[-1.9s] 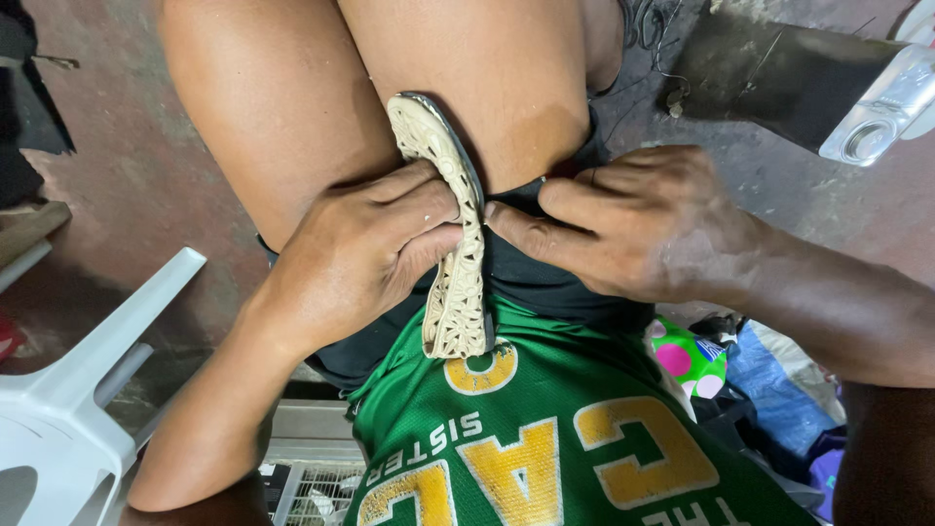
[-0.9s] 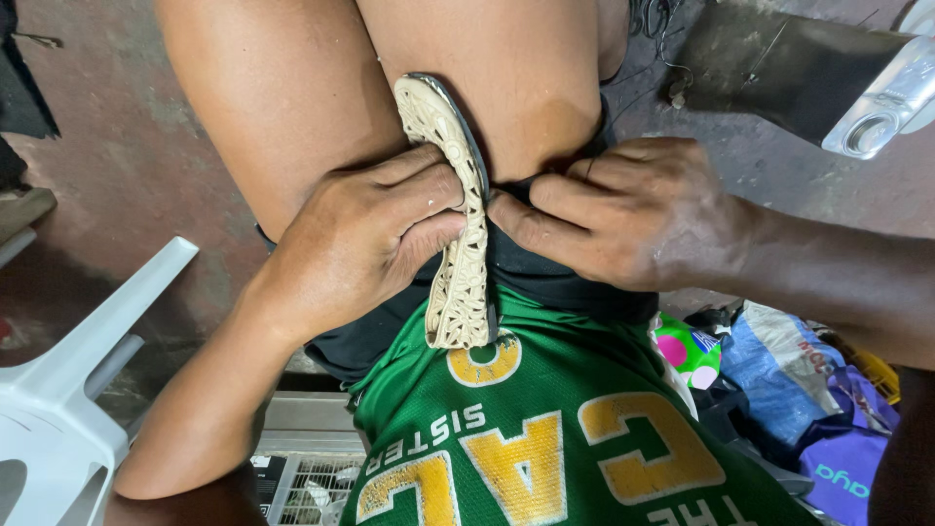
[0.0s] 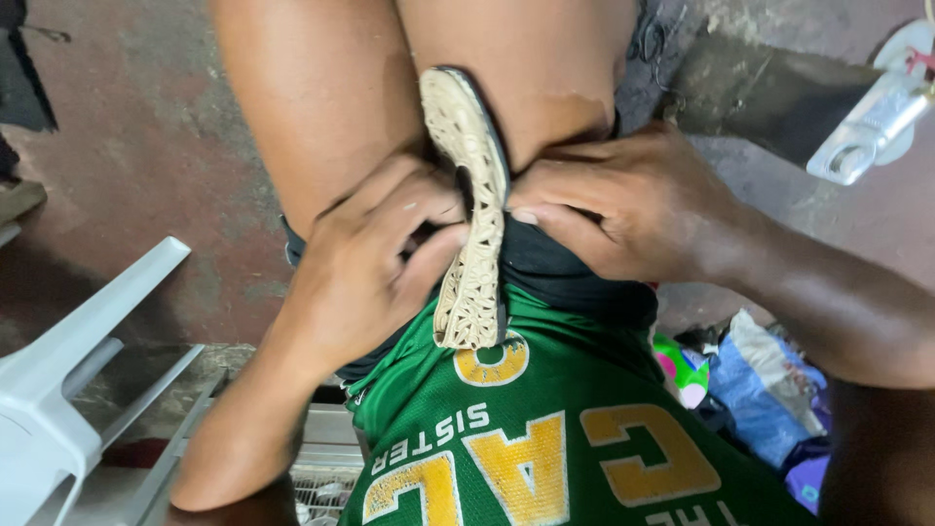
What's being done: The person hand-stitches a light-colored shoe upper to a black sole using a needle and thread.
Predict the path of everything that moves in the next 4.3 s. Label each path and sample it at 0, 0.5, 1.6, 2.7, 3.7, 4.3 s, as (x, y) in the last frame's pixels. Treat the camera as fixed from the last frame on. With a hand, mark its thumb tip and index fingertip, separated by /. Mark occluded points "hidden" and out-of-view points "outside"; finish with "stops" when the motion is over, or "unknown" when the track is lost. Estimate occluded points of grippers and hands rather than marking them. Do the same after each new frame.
cream cut-out shoe with black sole: (485, 209) (472, 226) (463, 245) (466, 238) (458, 237) (470, 270)
stitching awl with wooden handle: hidden (565, 213) (504, 250) hidden hidden (532, 293)
black thread: hidden (332, 213) hidden hidden hidden (518, 305)
left hand: (454, 244)/(442, 217) (209, 262)/(182, 246) (431, 240)/(443, 221) (439, 245)/(446, 229) (489, 263)/(459, 187) (478, 233)/(478, 210)
right hand: (526, 210)/(520, 201) (531, 225)/(524, 215) (530, 259)/(512, 235) (491, 241)/(528, 212) (557, 233)/(641, 214) (533, 334)/(527, 302)

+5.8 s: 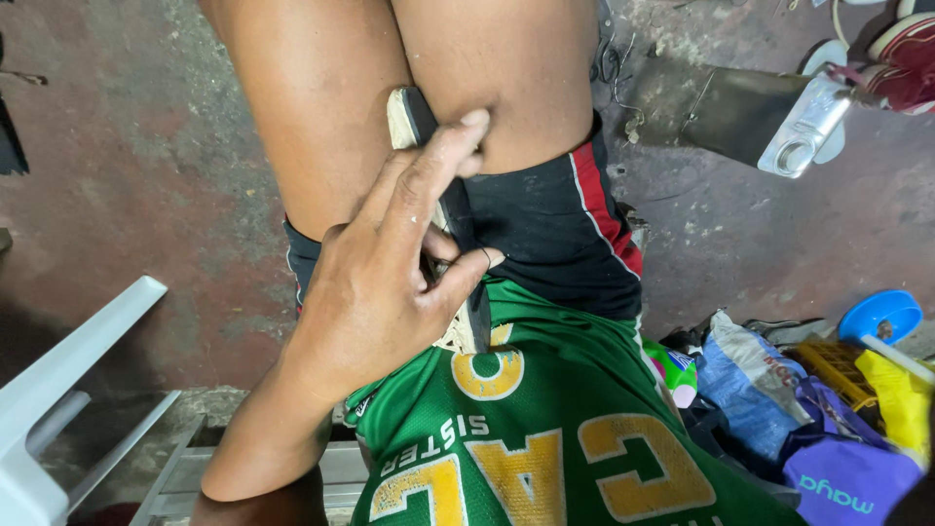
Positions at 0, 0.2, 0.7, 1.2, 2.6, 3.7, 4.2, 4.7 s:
cream cut-out shoe with black sole: (453, 219) (454, 218) (454, 210) (453, 224) (456, 228) (452, 230) (449, 214) (475, 213)
stitching awl with wooden handle: hidden hidden (497, 214) (557, 191) (536, 232) (524, 228) (509, 214) (545, 225)
black thread: (486, 257) (486, 250) (490, 246) (504, 208) (503, 214) (388, 230) (369, 227) (431, 214)
left hand: (494, 264)/(464, 116) (496, 253)/(457, 102) (496, 247)/(466, 114) (360, 210)/(366, 175) (342, 230)/(353, 233) (341, 257)/(290, 297) (215, 216)/(195, 211) (432, 216)/(391, 227)
right hand: (899, 90)/(903, 59) (648, 177)/(630, 137) (529, 205)/(503, 152) (557, 225)/(528, 152) (476, 252)/(486, 156) (460, 258)/(467, 161) (445, 254)/(451, 144) (510, 297)/(515, 143)

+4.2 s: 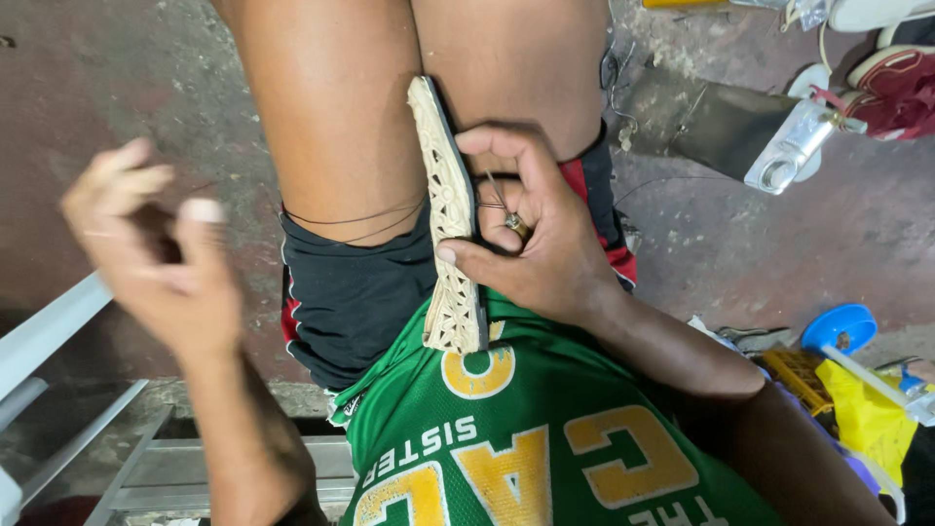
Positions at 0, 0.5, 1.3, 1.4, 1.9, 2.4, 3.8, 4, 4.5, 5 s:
cream cut-out shoe with black sole: (454, 216) (480, 217) (467, 218) (464, 219) (472, 228) (485, 234) (465, 234) (461, 225) (487, 223) (497, 213)
stitching awl with wooden handle: (513, 219) (549, 232) (562, 212) (621, 201) (603, 153) (600, 144) (482, 265) (481, 243) (520, 210) hidden
black thread: (373, 224) (433, 215) (505, 218) (429, 183) (517, 221) (521, 232) (310, 216) (310, 216) (457, 201) (460, 197)
left hand: (209, 202)/(188, 196) (435, 217)/(394, 226) (432, 220)/(427, 183) (448, 219)/(432, 185) (465, 237)/(425, 230) (463, 226)/(423, 224) (433, 257)/(454, 207) (445, 239)/(451, 225) (468, 230)/(476, 211) (486, 226)/(477, 201)
right hand: (446, 255)/(460, 146) (510, 301)/(524, 150) (535, 225)/(544, 225) (556, 202)/(572, 214) (588, 178)/(584, 213) (555, 161)/(563, 186) (514, 277)/(489, 251) (527, 263)/(497, 237) (558, 222)/(529, 199) (558, 218)/(536, 198)

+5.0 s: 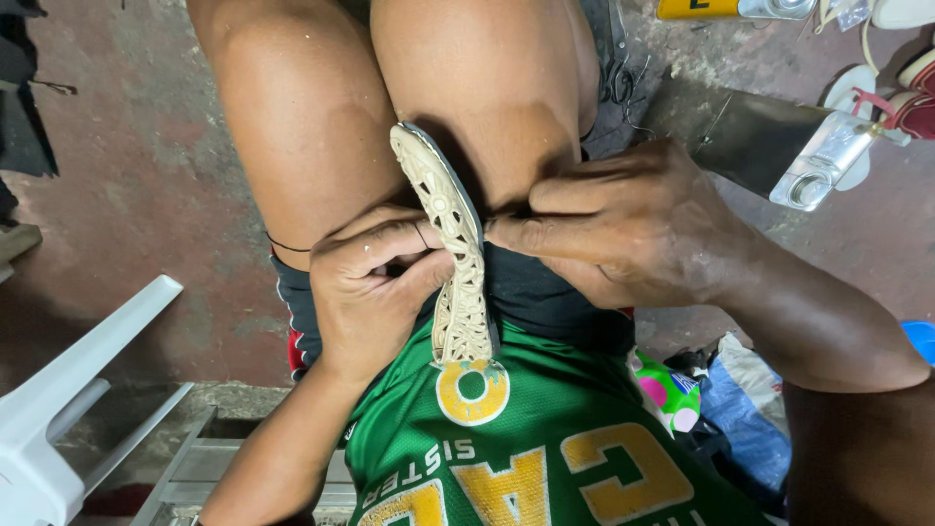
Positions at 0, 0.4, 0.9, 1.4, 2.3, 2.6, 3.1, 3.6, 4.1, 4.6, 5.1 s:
stitching awl with wooden handle: hidden hidden hidden hidden (551, 219) (553, 222) (558, 227) (563, 233) (544, 234) (483, 229) (475, 229)
black thread: (421, 234) (440, 221) (444, 213) (437, 210) (431, 216) (435, 214) (436, 215) (426, 229) (417, 242) (409, 254) (287, 254)
left hand: (458, 254)/(446, 231) (464, 247)/(459, 219) (463, 230)/(452, 210) (453, 226)/(444, 210) (451, 228)/(435, 213) (449, 227)/(440, 212) (453, 226)/(440, 212) (358, 264)/(366, 258) (372, 279)/(349, 246) (342, 223)/(380, 221) (429, 235)/(438, 217)
right hand: (527, 244)/(499, 228) (532, 231)/(504, 217) (528, 226)/(504, 209) (515, 218)/(499, 205) (505, 232)/(497, 227) (500, 218)/(496, 211) (495, 214)/(505, 216) (519, 240)/(488, 224) (509, 237)/(486, 222) (503, 235)/(491, 221) (501, 239)/(479, 218)

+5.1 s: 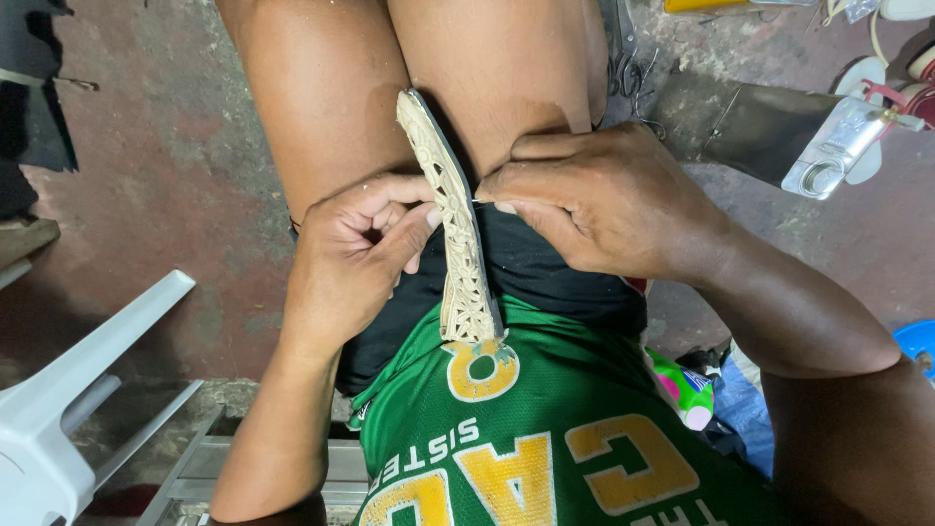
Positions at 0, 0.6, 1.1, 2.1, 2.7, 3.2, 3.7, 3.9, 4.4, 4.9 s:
cream cut-out shoe with black sole: (459, 219) (459, 219) (456, 219) (455, 236) (442, 222) (443, 227) (441, 225) (441, 219) (450, 225) (440, 217)
stitching awl with wooden handle: (482, 203) hidden hidden hidden (597, 218) (565, 219) (540, 220) (532, 220) (537, 230) (507, 212)
black thread: (297, 224) (292, 225) (294, 228) (299, 237) (297, 226) (516, 167) (484, 252) (482, 246) (495, 199) (376, 231)
left hand: (436, 211)/(445, 194) (438, 221)/(444, 210) (439, 200)/(406, 152) (472, 212)/(468, 195) (484, 242)/(504, 181) (485, 263)/(479, 119) (485, 256)/(465, 123) (493, 247)/(456, 93) (385, 231)/(382, 193) (332, 236)/(295, 296)
right hand: (508, 213)/(486, 192) (483, 223)/(515, 198) (478, 211)/(557, 183) (480, 274)/(506, 204) (531, 252)/(544, 243) (678, 52)/(708, 41) (761, 55)/outside (578, 215)/(557, 160) (501, 260)/(495, 163) (445, 235)/(458, 151)

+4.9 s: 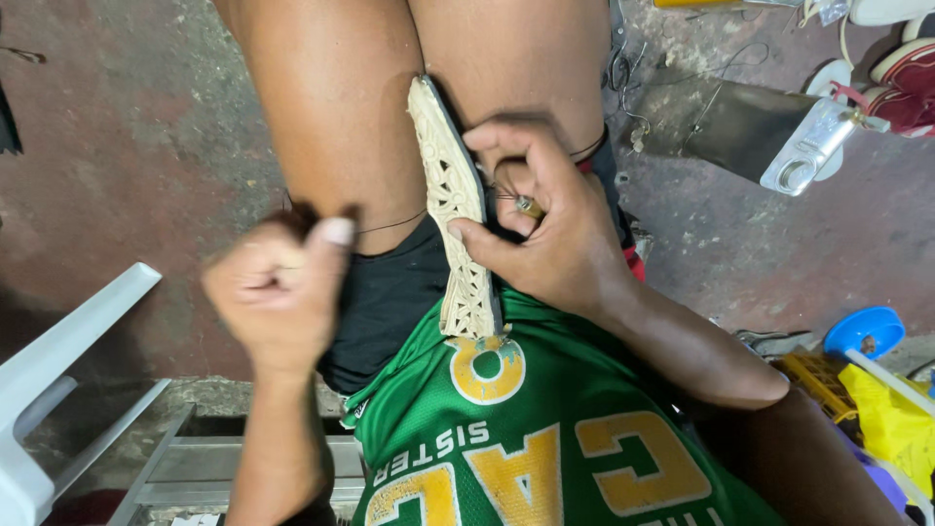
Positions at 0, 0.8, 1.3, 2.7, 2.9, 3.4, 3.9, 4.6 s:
cream cut-out shoe with black sole: (457, 209) (465, 210) (458, 201) (480, 212) (466, 211) (436, 234) (436, 248) (460, 238)
stitching awl with wooden handle: (524, 205) (572, 216) (487, 176) (558, 124) (555, 166) (476, 238) (444, 248) (505, 228)
black thread: (392, 224) (528, 176) (421, 201) (535, 156) (539, 154) (605, 164) (605, 164) (412, 183)
left hand: (335, 230)/(295, 293) (429, 214)/(402, 232) (379, 226)/(365, 214) (482, 243)/(419, 207) (487, 212)/(427, 158) (382, 249)/(400, 158) (385, 255)/(414, 161) (448, 240)/(447, 182)
right hand: (458, 229)/(476, 141) (507, 279)/(540, 116) (475, 244)/(497, 185) (550, 133)/(539, 172) (567, 122)/(525, 162) (510, 255)/(486, 225) (482, 261)/(447, 233) (537, 236)/(500, 208)

